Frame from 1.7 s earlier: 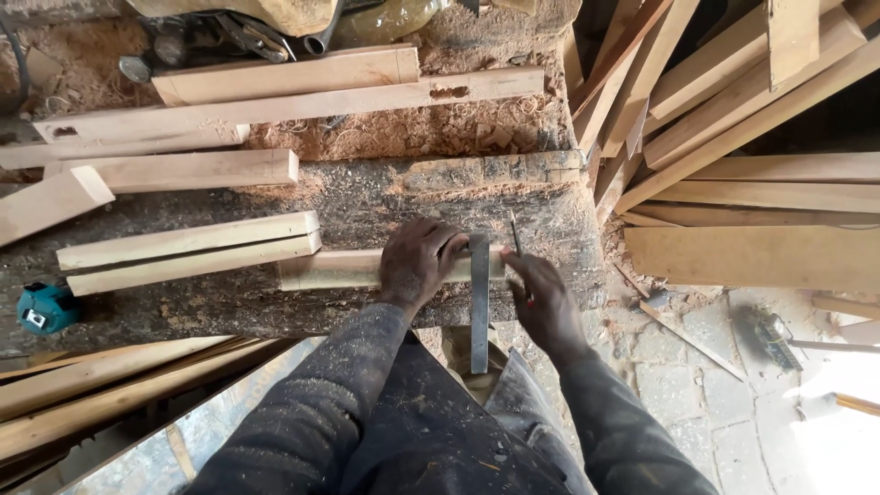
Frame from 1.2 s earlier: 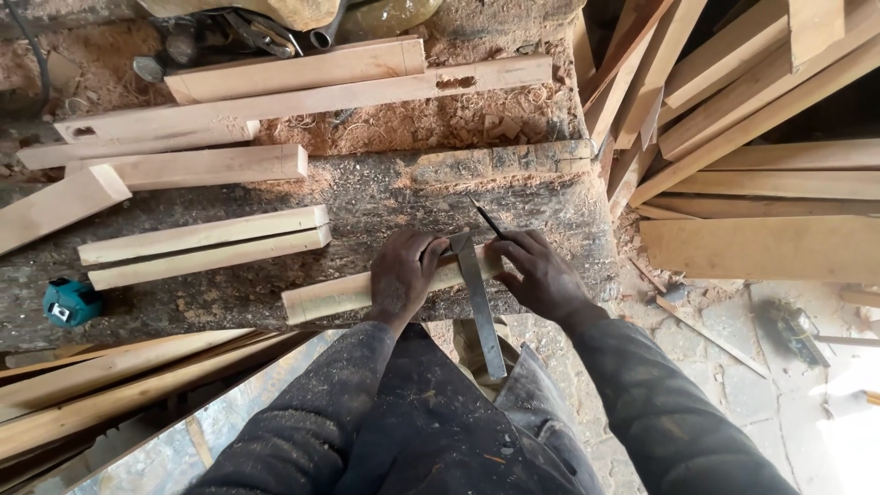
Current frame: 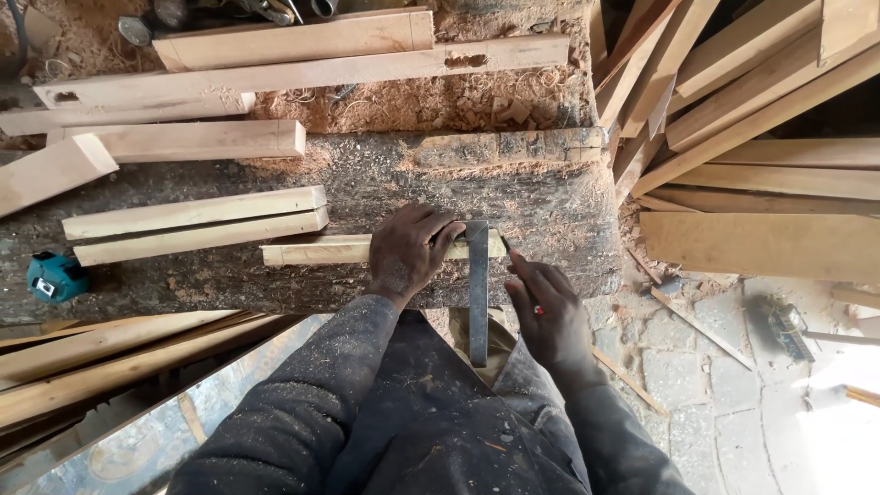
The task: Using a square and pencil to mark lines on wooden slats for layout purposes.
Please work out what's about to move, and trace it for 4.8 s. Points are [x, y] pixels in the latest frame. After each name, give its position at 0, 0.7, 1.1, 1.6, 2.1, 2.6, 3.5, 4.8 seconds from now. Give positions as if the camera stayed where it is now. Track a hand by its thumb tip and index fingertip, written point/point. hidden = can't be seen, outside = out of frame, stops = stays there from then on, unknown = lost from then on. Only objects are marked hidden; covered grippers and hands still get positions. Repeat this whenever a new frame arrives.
metal try square: [478, 283] [480, 283] [479, 287] [471, 289] [469, 266] [473, 267] [473, 269] [248, 417]
dark pencil with red end: [520, 272] [536, 216] [504, 214] [512, 232] [531, 241] [519, 252] [504, 236] [435, 225]
short pale wooden slat: [382, 249] [384, 249] [382, 248] [385, 270] [383, 253] [381, 254] [383, 255] [370, 261]
left hand: [460, 225]/[453, 220] [462, 230]/[453, 222] [455, 220]/[452, 220] [443, 232]/[437, 232] [442, 213]/[436, 211] [445, 215]/[436, 210] [443, 216]/[436, 215] [185, 454]/[206, 436]
right hand: [507, 283]/[508, 258] [528, 224]/[513, 205] [496, 267]/[489, 233] [489, 261]/[492, 238] [520, 247]/[515, 222] [511, 255]/[505, 232] [501, 229]/[497, 236] [442, 277]/[434, 241]

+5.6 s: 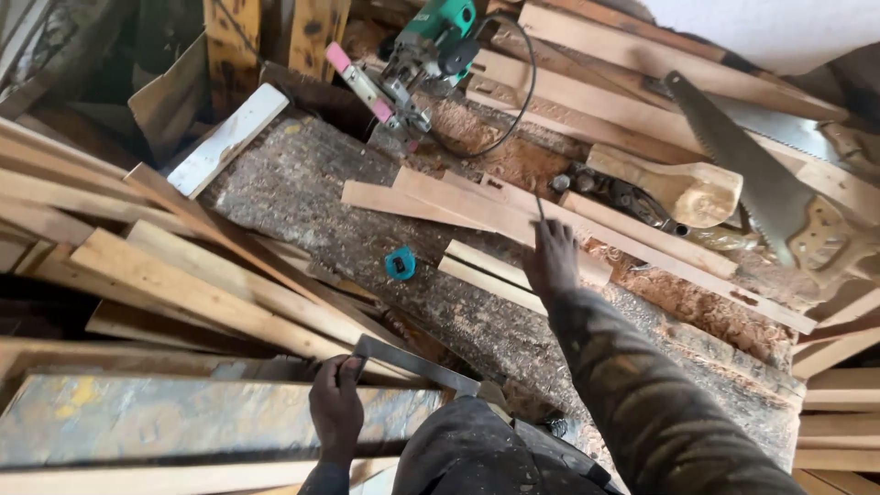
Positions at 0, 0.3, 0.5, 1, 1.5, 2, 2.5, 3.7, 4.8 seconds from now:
metal try square: [410, 363] [425, 338] [454, 335] [533, 373] [646, 422] [679, 444] [722, 459] [730, 467] [704, 461]
dark pencil with red end: [542, 214] [582, 274] [589, 283] [662, 325] [748, 413] [767, 429] [737, 427] [791, 478] [746, 421]
short pale wooden slat: [502, 269] [511, 276] [512, 278] [578, 308] [670, 380] [671, 408] [663, 427] [694, 444] [683, 410]
left hand: [349, 360]/[353, 362] [365, 331]/[368, 335] [397, 318]/[397, 321] [479, 352]/[469, 352] [600, 387]/[587, 378] [643, 405]/[627, 395] [697, 412]/[676, 401] [720, 419]/[704, 407] [702, 413]/[688, 406]
right hand: [531, 252]/[532, 224] [566, 304]/[569, 287] [579, 311]/[576, 291] [654, 359]/[651, 344] [741, 448]/[739, 434] [740, 467]/[753, 437] [730, 472]/[730, 441] [763, 493]/[773, 472] [737, 453]/[731, 440]

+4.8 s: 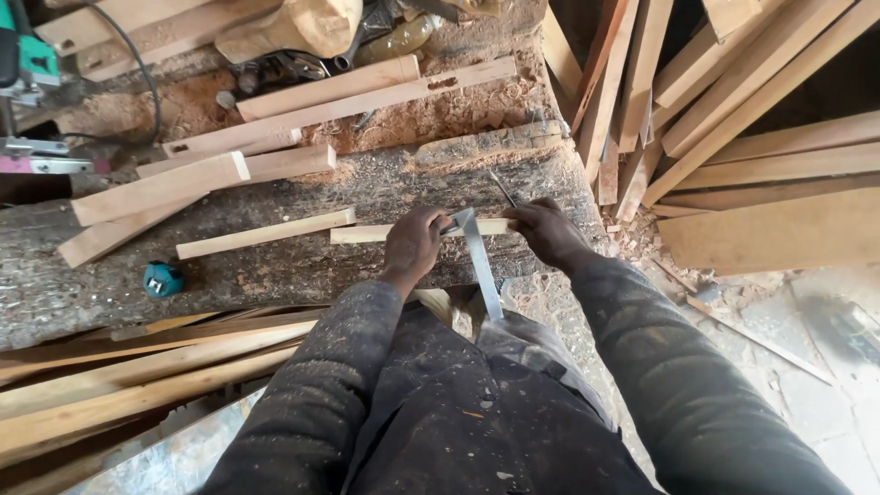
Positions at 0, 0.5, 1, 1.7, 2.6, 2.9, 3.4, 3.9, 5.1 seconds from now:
metal try square: [478, 256] [495, 253] [498, 254] [499, 252] [496, 250] [495, 254] [480, 235] [485, 235] [487, 234]
dark pencil with red end: [505, 193] [581, 253] [556, 254] [531, 232] [526, 195] [513, 197] [525, 178] [534, 218] [511, 242]
short pale wooden slat: [424, 230] [426, 225] [425, 223] [425, 221] [421, 219] [424, 234] [417, 220] stops
left hand: [447, 218]/[446, 218] [467, 201]/[470, 201] [475, 200]/[479, 201] [478, 204]/[478, 200] [478, 201]/[476, 199] [474, 209]/[472, 211] [463, 195]/[461, 194] [467, 191]/[464, 194] [471, 192]/[464, 194]
right hand: [509, 227]/[506, 217] [574, 251]/[567, 245] [549, 249]/[545, 245] [523, 236]/[520, 219] [522, 212]/[511, 194] [509, 244]/[506, 222] [508, 216]/[506, 201] [532, 220]/[527, 211] [514, 241]/[504, 246]

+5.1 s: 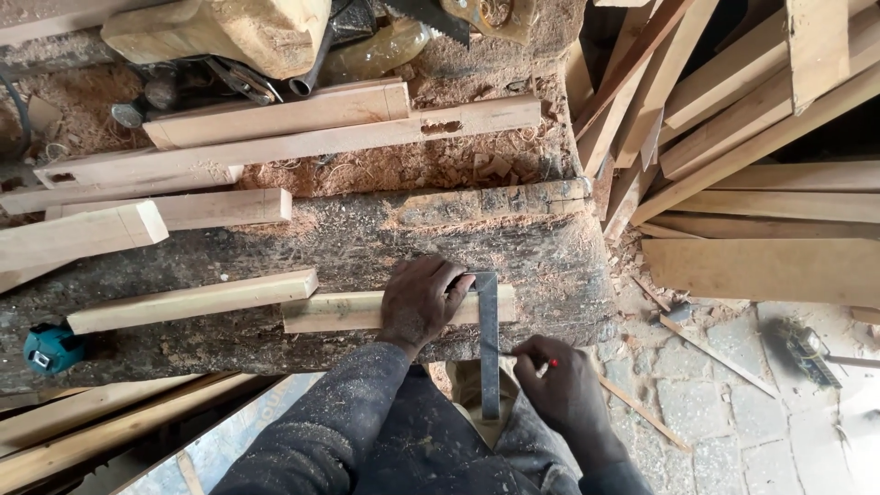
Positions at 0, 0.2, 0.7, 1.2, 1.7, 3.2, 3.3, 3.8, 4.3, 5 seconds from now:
metal try square: [488, 334] [489, 337] [488, 338] [480, 334] [484, 338] [487, 341] [489, 341] [489, 344] [469, 335] [480, 337]
dark pencil with red end: [520, 356] [540, 282] [522, 270] [503, 272] [558, 326] [517, 362] [523, 341] [526, 276] [514, 261] [536, 342]
left hand: [470, 278]/[459, 273] [470, 279]/[461, 275] [469, 280]/[460, 275] [454, 275]/[450, 270] [465, 285]/[458, 278] [466, 288]/[459, 280] [465, 286]/[458, 282] [463, 287]/[461, 282] [444, 288]/[439, 281] [462, 283]/[455, 275]
right hand: [525, 358]/[510, 359] [522, 288]/[518, 295] [511, 315]/[507, 287] [502, 310]/[500, 291] [551, 326]/[541, 313] [514, 366]/[510, 367] [513, 341]/[512, 339] [522, 324]/[508, 289] [508, 309]/[501, 302] [532, 352]/[525, 327]

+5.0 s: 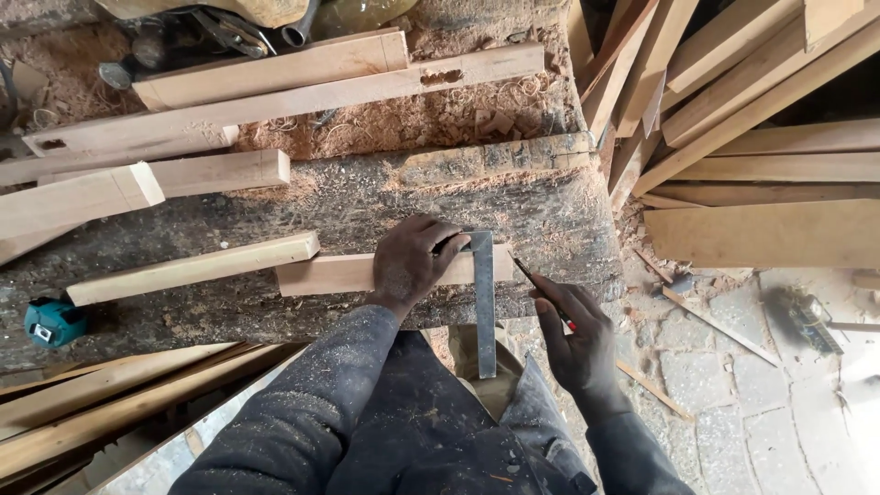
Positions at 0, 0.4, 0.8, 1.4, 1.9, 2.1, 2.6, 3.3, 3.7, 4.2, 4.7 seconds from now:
metal try square: [484, 294] [484, 294] [484, 294] [443, 303] [265, 370] [267, 364] [295, 368] [437, 336] [453, 340] [462, 339] [482, 346]
dark pencil with red end: [542, 290] [526, 282] [523, 312] [515, 238] [426, 258] [514, 269] [522, 257] [530, 244] [483, 247] [527, 251] [581, 308]
short pale wooden slat: [395, 271] [394, 271] [394, 272] [388, 289] [420, 296] [478, 267] [435, 286] [398, 286] [386, 299] [394, 319] [391, 325]
left hand: [464, 240]/[457, 233] [465, 239]/[457, 232] [462, 238]/[455, 233] [415, 270]/[407, 264] [148, 392]/[161, 379] [144, 383]/[158, 372] [196, 357]/[207, 342] [398, 290]/[400, 279] [435, 317]/[431, 300] [440, 300]/[433, 292] [454, 291]/[443, 286]
right hand: [537, 300]/[530, 276] [520, 292]/[515, 268] [522, 319]/[513, 312] [497, 261]/[487, 251] [428, 320]/[427, 279] [452, 319]/[495, 286] [415, 303]/[423, 321] [482, 302]/[517, 274] [478, 305]/[489, 274] [503, 311]/[514, 280] [563, 318]/[564, 309]

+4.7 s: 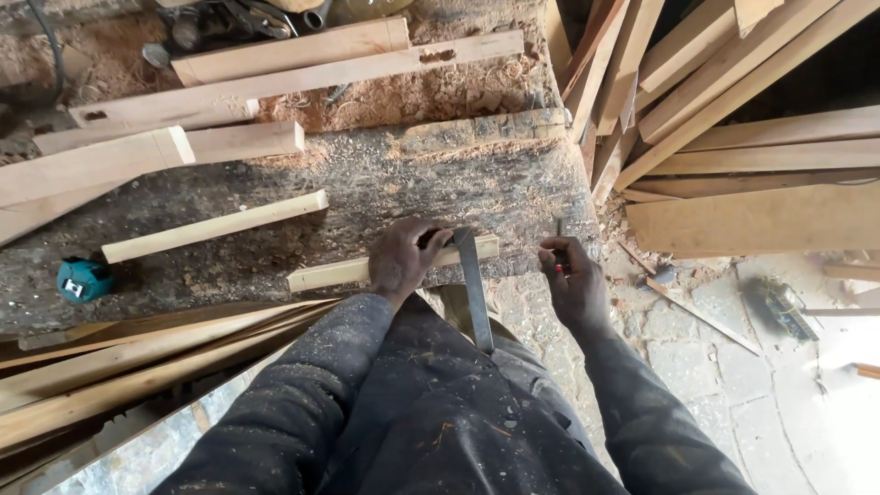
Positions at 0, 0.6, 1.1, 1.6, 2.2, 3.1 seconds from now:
metal try square: [473, 282] [483, 283] [485, 286] [483, 288] [482, 288] [461, 254]
dark pencil with red end: [558, 245] [544, 273] [531, 273] [506, 290] [529, 240] [522, 213]
short pale wooden slat: [393, 264] [400, 265] [401, 264] [399, 264] [398, 263] [383, 239]
left hand: [449, 232]/[438, 232] [459, 235]/[451, 230] [463, 240]/[453, 234] [461, 241]/[448, 238] [461, 241]/[448, 237] [444, 197]/[435, 200]
right hand: [542, 254]/[543, 248] [536, 270]/[536, 259] [523, 273]/[522, 260] [503, 304]/[502, 298] [520, 254]/[509, 236] [507, 231]/[507, 208]

